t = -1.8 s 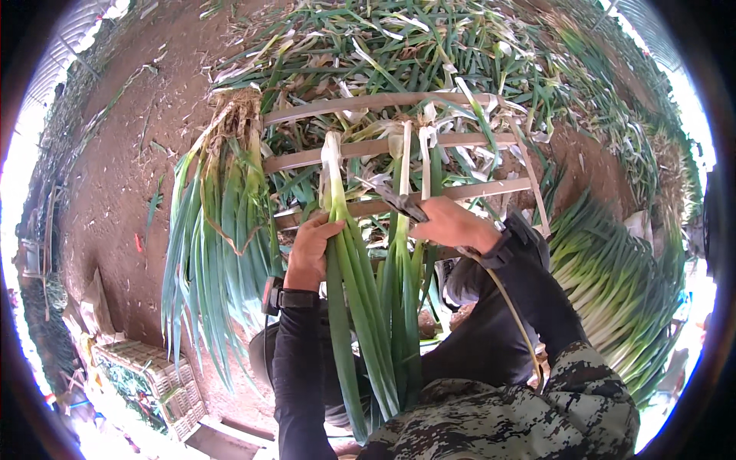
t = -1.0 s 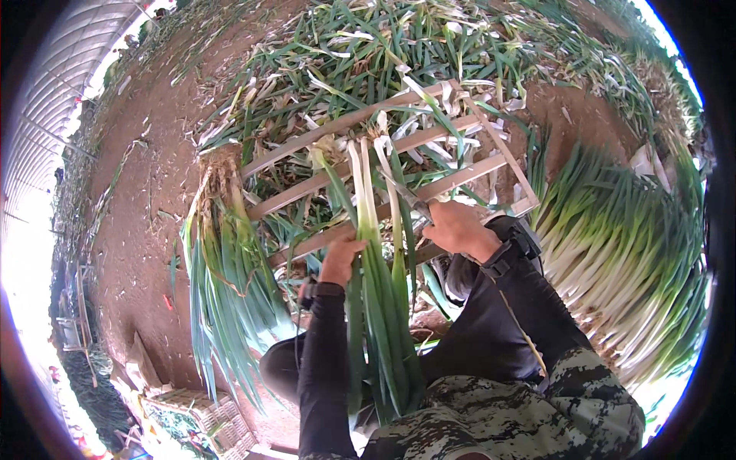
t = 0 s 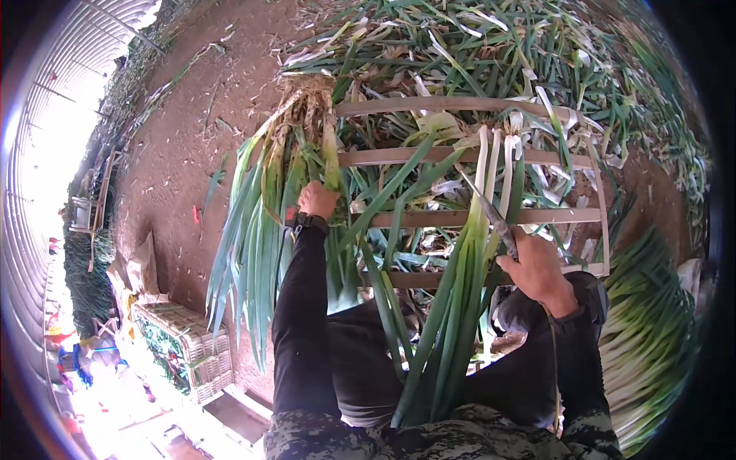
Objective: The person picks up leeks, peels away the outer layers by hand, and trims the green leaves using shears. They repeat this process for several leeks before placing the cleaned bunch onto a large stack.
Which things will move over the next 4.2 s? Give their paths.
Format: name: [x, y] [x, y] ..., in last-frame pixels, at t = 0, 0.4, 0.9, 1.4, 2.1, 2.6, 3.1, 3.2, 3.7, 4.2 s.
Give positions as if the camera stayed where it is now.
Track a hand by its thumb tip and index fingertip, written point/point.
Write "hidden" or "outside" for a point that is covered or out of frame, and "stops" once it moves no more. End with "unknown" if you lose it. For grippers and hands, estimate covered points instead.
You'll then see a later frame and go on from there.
metal air nozzle tool with hose: [499, 224] [500, 222] [513, 225] [497, 258] [466, 290] [451, 238] [433, 182] [444, 187] [435, 184] [432, 160]
thick leek with green leaves: [332, 184] [383, 190] [277, 56] [370, 186] [417, 255] [420, 250] [419, 244] [425, 245] [420, 245] [415, 239]
left hand: [338, 195]/[324, 189] [385, 196]/[384, 190] [287, 58]/[289, 38] [377, 158]/[388, 153] [406, 233]/[414, 235] [409, 235]/[413, 241] [419, 243]/[417, 243] [425, 237]/[409, 230] [421, 240]/[406, 230] [418, 233]/[417, 218]
right hand: [505, 259]/[513, 237] [504, 253]/[515, 236] [507, 259]/[515, 252] [494, 296]/[499, 295] [473, 324]/[485, 314] [455, 264]/[472, 263] [442, 205]/[452, 204] [454, 207]/[463, 205] [445, 203]/[452, 202] [440, 182]/[448, 181]

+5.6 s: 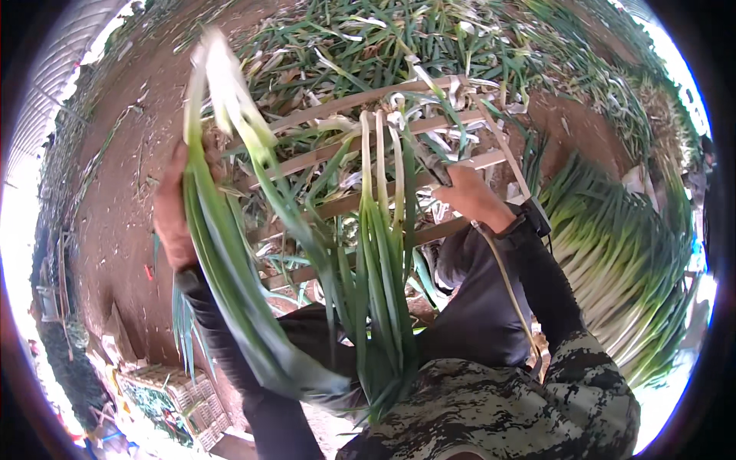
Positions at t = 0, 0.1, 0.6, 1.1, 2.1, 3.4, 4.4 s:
metal air nozzle tool with hose: [435, 167] [437, 164] [419, 178] [396, 179] [379, 179] [384, 189] [378, 267]
thick leek with green leaves: [199, 178] [195, 128] [355, 217] [372, 227] [359, 210] stops
leek with green leaves: hidden hidden hidden hidden [223, 217] [211, 195] [326, 247]
left hand: [191, 160]/[208, 145] [191, 101]/[207, 90] [354, 207]/[361, 200] [372, 221]/[377, 211] [241, 217]/[236, 213] [216, 188]/[209, 179] [327, 240]/[328, 230]
right hand: [438, 193]/[446, 185] [437, 191]/[445, 187] [426, 202]/[436, 194] [412, 202]/[419, 193] [401, 204]/[406, 185] [399, 213]/[401, 188] [393, 296]/[398, 284]

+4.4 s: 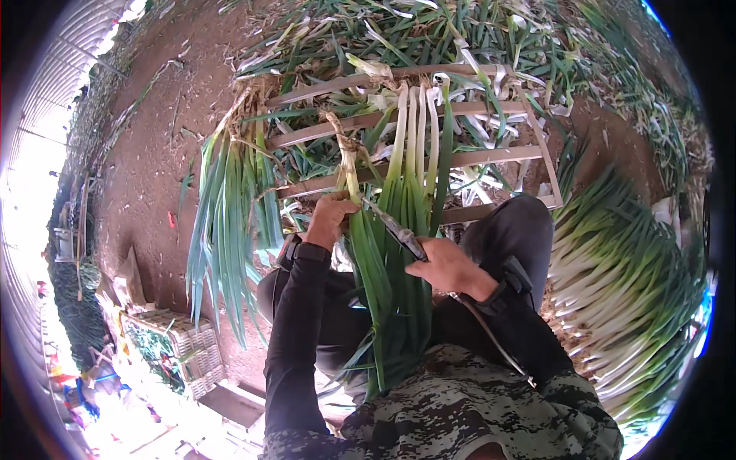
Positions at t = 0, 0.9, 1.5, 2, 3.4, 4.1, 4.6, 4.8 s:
metal air nozzle tool with hose: [403, 236] [381, 196] [359, 153] [365, 142] [473, 141] [451, 157] [423, 148] [450, 143]
leek with green leaves: [355, 209] [342, 206] [337, 201] [335, 199] [198, 92] [394, 169] [397, 184] [416, 188]
left hand: [357, 203]/[360, 193] [353, 203]/[354, 184] [354, 207]/[351, 185] [357, 208]/[352, 190] [195, 64]/[228, 51] [387, 173]/[389, 162] [404, 195]/[405, 182] [416, 201]/[419, 187]
right hand: [412, 268]/[420, 258] [385, 221]/[400, 218] [365, 170]/[376, 169] [372, 155]/[382, 153] [466, 165]/[476, 168] [459, 183]/[469, 179] [442, 173]/[448, 168] [457, 168]/[465, 155]

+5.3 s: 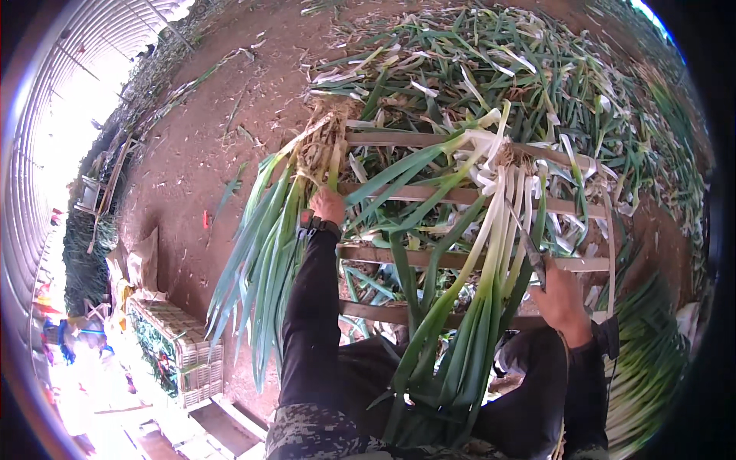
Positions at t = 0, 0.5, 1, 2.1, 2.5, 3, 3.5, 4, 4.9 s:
metal air nozzle tool with hose: [534, 255] [523, 259] [526, 250] hidden hidden [490, 342] [470, 339] [458, 293] [439, 222]
slender leek with green leaves: [331, 190] [377, 223] [413, 239] [624, 367] hidden [420, 272] [429, 290] [433, 289] [424, 286]
left hand: [332, 193]/[326, 189] [385, 232]/[369, 210] [416, 243]/[410, 211] [631, 363]/[640, 343] unknown
right hand: [533, 287]/[546, 267] [526, 288]/[535, 264] [527, 279]/[538, 262] [619, 328]/[627, 303] unknown

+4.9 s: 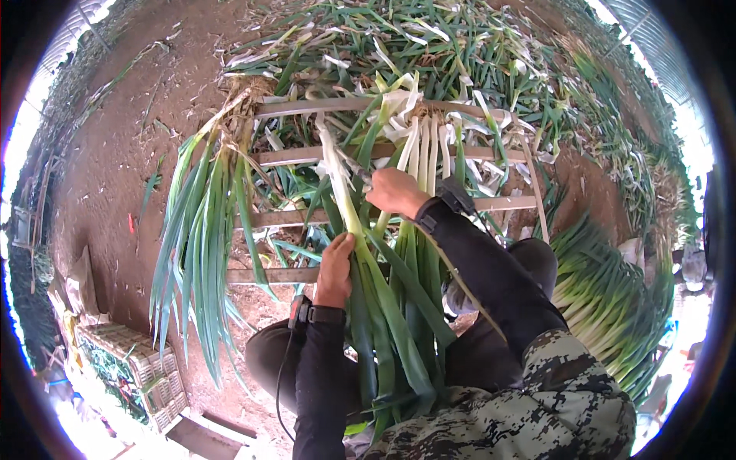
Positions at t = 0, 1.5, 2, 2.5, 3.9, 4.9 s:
slender leek with green leaves: [358, 239] [326, 181] [331, 225] [373, 219] hidden hidden
bunch of peeled leeks: [419, 242] [419, 242] [419, 242] [420, 232] [449, 232] [390, 390]
left hand: [351, 236]/[363, 234] [332, 117]/[342, 134] [335, 190]/[342, 185] [392, 201]/[390, 189] [408, 176]/[411, 168] [351, 402]/[347, 364]
right hand: [375, 194]/[383, 192] [499, 251]/[508, 235] [425, 200]/[429, 205] [434, 207]/[444, 215] [473, 212]/[459, 205] [429, 381]/[375, 382]

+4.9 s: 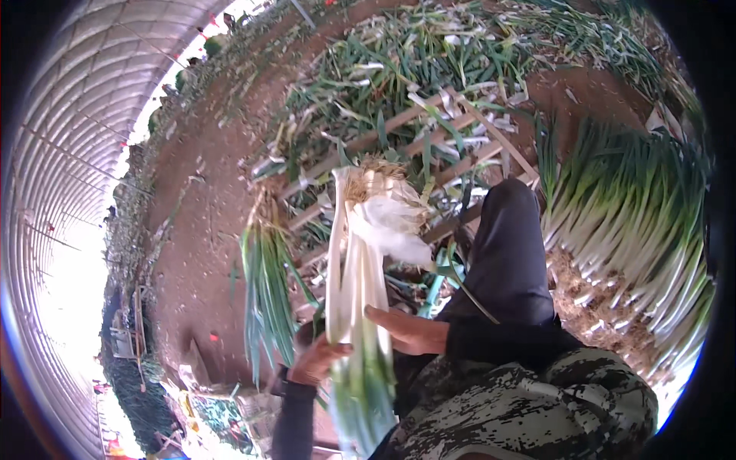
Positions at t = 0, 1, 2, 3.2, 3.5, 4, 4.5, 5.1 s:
bunch of peeled leeks: [360, 328] [424, 366] [456, 359] [463, 358] [459, 367] [448, 370] [415, 366] [408, 364]
left hand: [349, 350]/[350, 327] [414, 385]/[420, 374] [443, 380]/[440, 356] [438, 382]/[429, 361] [438, 385]/[430, 363] [433, 385]/[428, 360] [407, 374]/[414, 362] [403, 372]/[408, 360]
right hand: [366, 307]/[344, 320] [378, 73]/[374, 79] [467, 257]/[471, 256] [286, 15]/[299, 19] [459, 264]/[435, 255] [422, 186]/[422, 173] [491, 247]/[490, 229] [480, 228]/[484, 240]

